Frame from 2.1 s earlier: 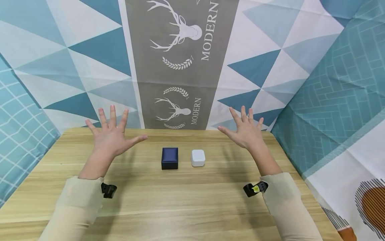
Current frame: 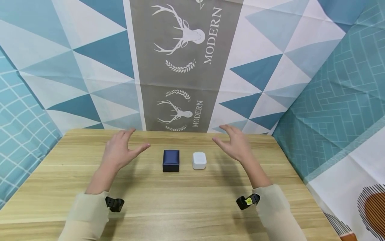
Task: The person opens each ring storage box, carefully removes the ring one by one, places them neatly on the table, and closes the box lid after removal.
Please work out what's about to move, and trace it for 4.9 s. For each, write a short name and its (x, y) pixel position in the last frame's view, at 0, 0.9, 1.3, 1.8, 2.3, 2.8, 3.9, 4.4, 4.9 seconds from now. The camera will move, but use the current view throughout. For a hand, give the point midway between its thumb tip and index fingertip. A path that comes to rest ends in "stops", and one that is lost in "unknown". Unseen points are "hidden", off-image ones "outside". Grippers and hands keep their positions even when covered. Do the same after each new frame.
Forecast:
left hand: (136, 137) (141, 144) (142, 147) (145, 150) (150, 154) (154, 156) (161, 159) (163, 161) (163, 163)
right hand: (214, 133) (207, 139) (203, 142) (197, 145) (190, 150) (183, 154) (172, 159) (169, 161) (168, 162)

